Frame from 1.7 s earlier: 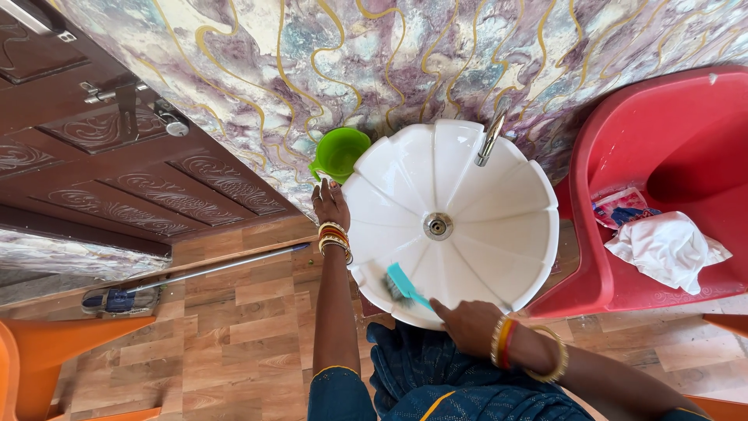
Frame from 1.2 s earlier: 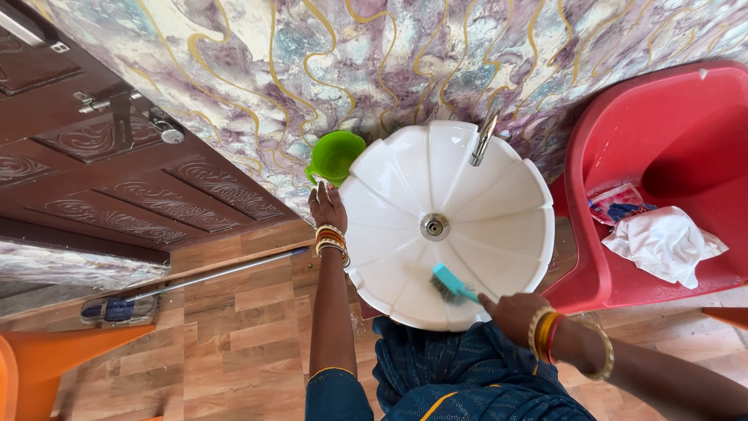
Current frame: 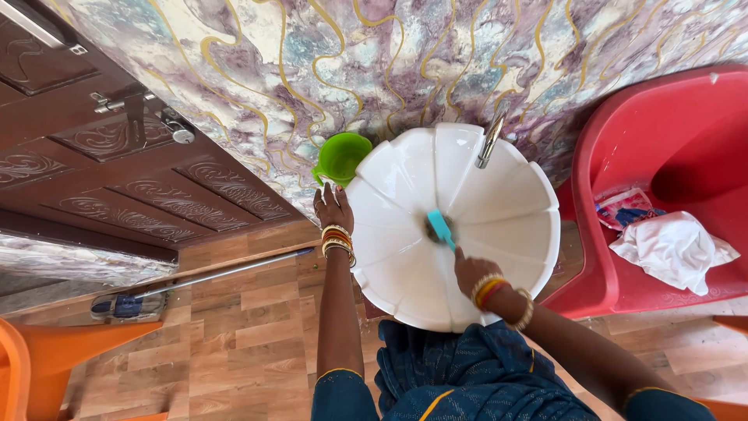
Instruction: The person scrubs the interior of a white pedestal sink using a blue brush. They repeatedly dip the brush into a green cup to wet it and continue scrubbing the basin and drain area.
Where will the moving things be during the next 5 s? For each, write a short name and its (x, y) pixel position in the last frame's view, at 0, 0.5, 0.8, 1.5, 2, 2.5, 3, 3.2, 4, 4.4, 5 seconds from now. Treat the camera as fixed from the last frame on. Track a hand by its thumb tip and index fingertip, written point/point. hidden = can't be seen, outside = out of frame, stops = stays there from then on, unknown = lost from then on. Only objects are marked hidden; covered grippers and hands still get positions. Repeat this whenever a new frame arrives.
blue scrub brush: (444, 232) (455, 226) (441, 240) (457, 197) (463, 189) (477, 187) (460, 186) (446, 205) (452, 214) (494, 212) (446, 237)
left hand: (341, 190)/(326, 184) (406, 209)/(396, 206) (453, 247)/(459, 260) (445, 223)/(441, 218) (452, 217)/(447, 212) (465, 217)/(460, 213) (455, 211)/(445, 203) (439, 230)/(430, 220) (446, 233)/(443, 235) (475, 243)/(472, 243) (438, 259)/(432, 263)
right hand: (467, 267)/(462, 244) (469, 263)/(470, 241) (462, 256)/(457, 253) (510, 163)/(507, 147) (510, 164)/(508, 150) (511, 161)/(505, 152) (510, 159)/(506, 146) stops

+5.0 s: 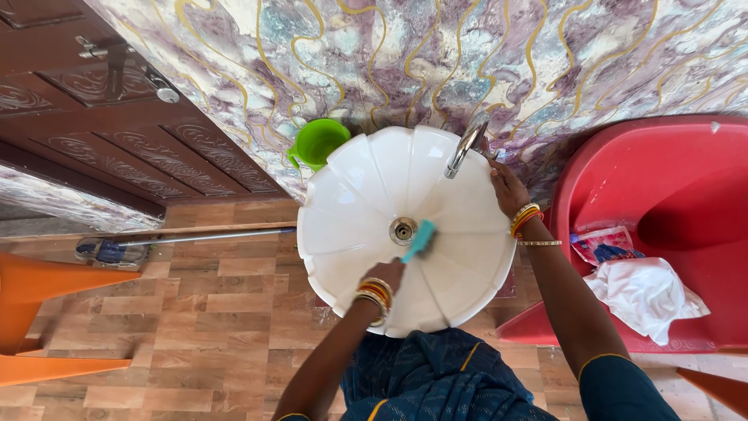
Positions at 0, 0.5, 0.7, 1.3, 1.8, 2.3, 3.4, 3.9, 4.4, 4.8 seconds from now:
blue scrub brush: (417, 243) (406, 250) (459, 268) (405, 278) (404, 260) (404, 254) (375, 272) (350, 258) (351, 246) (370, 242)
left hand: (404, 263)/(399, 267) (397, 268)/(391, 272) (428, 289)/(422, 289) (387, 296)/(379, 295) (388, 279)/(380, 281) (389, 270)/(380, 272) (351, 289)/(348, 288) (332, 276)/(330, 277) (337, 264)/(330, 249) (357, 259)/(351, 256)

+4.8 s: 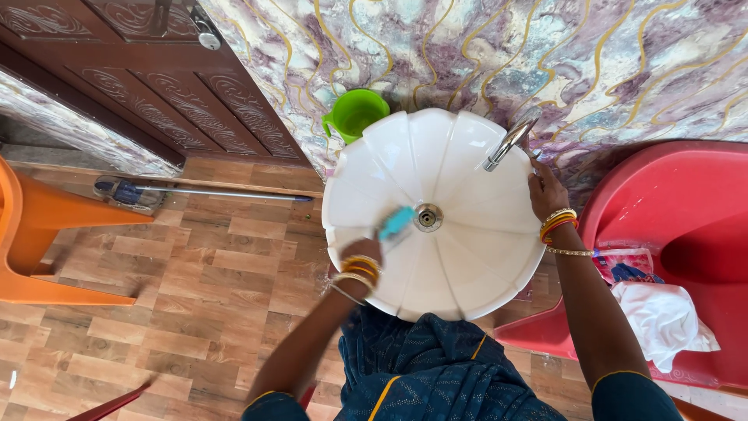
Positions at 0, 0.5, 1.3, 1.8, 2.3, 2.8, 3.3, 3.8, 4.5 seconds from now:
blue scrub brush: (392, 226) (395, 215) (416, 219) (424, 210) (421, 195) (431, 171) (432, 174) (439, 180) (482, 197)
left hand: (376, 241)/(370, 237) (384, 232)/(378, 231) (398, 239)/(399, 222) (403, 235)/(409, 210) (403, 224)/(406, 198) (421, 200)/(417, 181) (420, 203)/(417, 184) (424, 214)/(424, 188) (464, 225)/(460, 207)

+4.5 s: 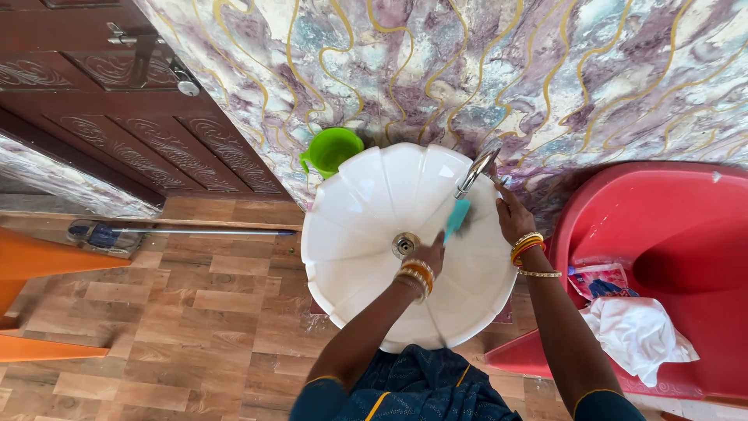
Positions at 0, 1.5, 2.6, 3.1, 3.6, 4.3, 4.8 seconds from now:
blue scrub brush: (455, 220) (468, 259) (399, 258) (404, 255) (407, 256) (409, 296) (405, 251)
left hand: (439, 247)/(435, 230) (446, 285)/(447, 270) (386, 283)/(383, 267) (395, 279)/(393, 265) (396, 278)/(394, 269) (389, 312)/(389, 299) (381, 274)/(384, 255)

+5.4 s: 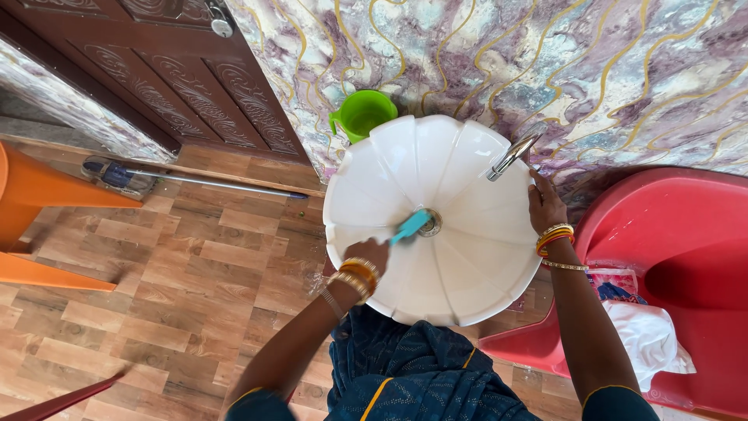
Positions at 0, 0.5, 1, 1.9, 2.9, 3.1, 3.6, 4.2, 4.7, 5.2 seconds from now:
blue scrub brush: (407, 229) (398, 226) (389, 211) (407, 206) (429, 201) (431, 183) (462, 199) (480, 192) (488, 209) (491, 235)
left hand: (384, 247)/(382, 246) (379, 244)/(371, 251) (367, 242)/(370, 227) (385, 244)/(393, 223) (426, 239)/(414, 219) (422, 223)/(416, 203) (436, 240)/(441, 218) (462, 233)/(460, 211) (469, 249)/(465, 229) (465, 267)/(463, 250)

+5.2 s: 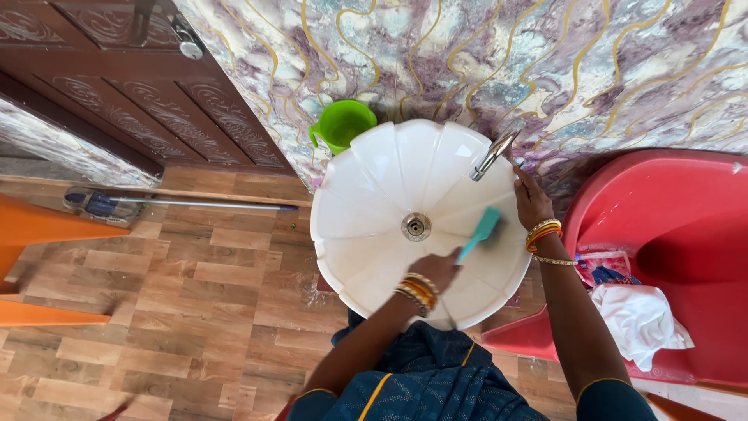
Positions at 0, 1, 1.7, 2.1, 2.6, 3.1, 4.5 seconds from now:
blue scrub brush: (479, 234) (427, 250) (415, 248) (417, 232) (416, 229) (407, 230) (391, 222)
left hand: (457, 267)/(454, 250) (413, 277)/(408, 266) (402, 273)/(398, 271) (405, 261)/(400, 259) (399, 257)/(395, 256) (386, 247)/(377, 257) (376, 247)/(372, 248)

